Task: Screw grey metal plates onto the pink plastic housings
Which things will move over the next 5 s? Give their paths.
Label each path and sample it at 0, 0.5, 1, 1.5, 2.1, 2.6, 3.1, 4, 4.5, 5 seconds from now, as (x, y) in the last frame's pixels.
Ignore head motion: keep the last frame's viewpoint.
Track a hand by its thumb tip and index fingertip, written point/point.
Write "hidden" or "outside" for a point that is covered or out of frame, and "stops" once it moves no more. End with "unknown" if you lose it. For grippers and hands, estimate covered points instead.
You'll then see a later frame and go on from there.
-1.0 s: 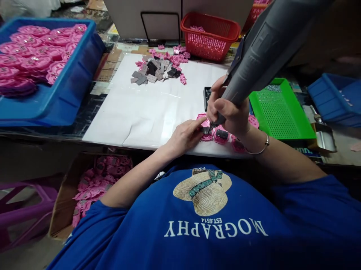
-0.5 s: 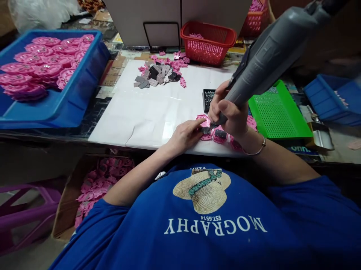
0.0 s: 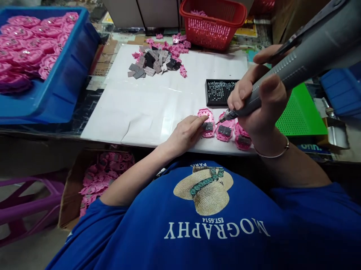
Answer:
grey electric screwdriver: (302, 64) (284, 76) (279, 82) (278, 81) (272, 82) (268, 82) (273, 67) (293, 51) outside outside
left hand: (202, 129)/(210, 119) (204, 130)/(211, 118) (209, 133)/(208, 132) (207, 133)/(208, 131) (207, 136)/(208, 131) (206, 134)/(208, 133) (211, 137)/(208, 133) (212, 138)/(209, 133) (208, 137)/(209, 124) (207, 131)/(212, 126)
right hand: (265, 75)/(259, 60) (249, 86)/(246, 70) (246, 89)/(248, 75) (241, 88)/(243, 75) (233, 92)/(235, 79) (230, 93)/(234, 82) (215, 103)/(222, 95) (236, 88)/(239, 69) (351, 35)/(352, 22) (345, 30)/outside

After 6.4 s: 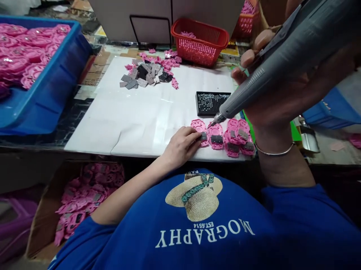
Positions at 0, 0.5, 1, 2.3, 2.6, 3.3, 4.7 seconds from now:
grey electric screwdriver: (288, 60) (249, 104) (248, 109) (281, 94) stops

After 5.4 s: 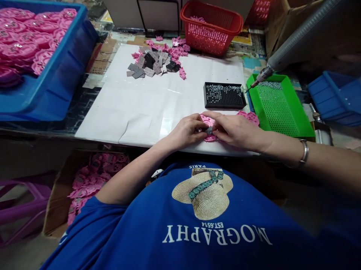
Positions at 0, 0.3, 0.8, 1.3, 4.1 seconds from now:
grey electric screwdriver: (302, 34) (302, 34) (302, 34) (302, 34) (294, 80)
grey metal plate: (209, 131) (208, 131) (210, 132) (210, 132) (216, 134)
left hand: (206, 134)/(210, 131) (206, 134)/(210, 130) (206, 135)/(210, 131) (207, 135)/(211, 130) (260, 88)/(256, 39)
right hand: (214, 129)/(203, 114) (211, 129)/(201, 117) (213, 130)/(198, 117) (218, 123)/(207, 113) (230, 110)/(241, 98)

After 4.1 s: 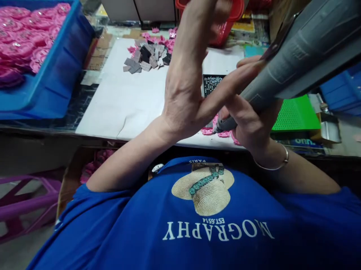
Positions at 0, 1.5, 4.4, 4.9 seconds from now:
grey electric screwdriver: (296, 64) (330, 72) hidden (273, 72)
left hand: (251, 71)/(249, 14) (216, 134)/(212, 135) (201, 126)/(207, 109) (202, 126)/(207, 113)
right hand: (222, 99)/(234, 85) (292, 67)/(301, 32) unknown

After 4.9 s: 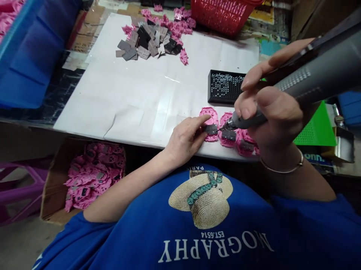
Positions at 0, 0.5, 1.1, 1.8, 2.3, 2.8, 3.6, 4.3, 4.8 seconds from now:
grey electric screwdriver: (307, 79) outside outside outside (320, 77) (297, 85) (313, 5) (244, 50) hidden
left hand: (206, 132)/(213, 118) (208, 131)/(216, 120) (210, 132)/(217, 121) (209, 134)/(217, 115) (206, 134)/(216, 113) (206, 134)/(215, 115) (208, 134)/(210, 126) (208, 133)/(203, 133) (207, 135)/(212, 107)

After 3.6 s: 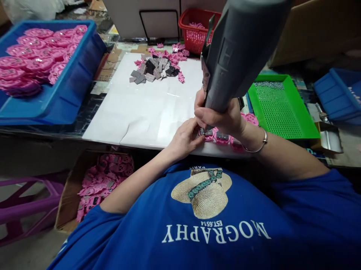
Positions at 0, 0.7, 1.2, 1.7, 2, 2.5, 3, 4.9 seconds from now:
grey electric screwdriver: (237, 52) (208, 75) (343, 42) outside outside outside outside (321, 50)
left hand: (203, 135)/(204, 129) (203, 134)/(199, 135) (203, 136)/(204, 113) (205, 129)/(204, 112) (206, 131)/(203, 113) (206, 131)/(203, 112) (206, 130)/(203, 112) (205, 133)/(200, 105)
right hand: (190, 111)/(200, 110) (188, 127)/(195, 122) (282, 60)/(291, 40) (335, 41)/(348, 41) (327, 47)/(336, 48) (323, 50)/(330, 50) (322, 52)/(332, 52) (306, 36)/(312, 25)

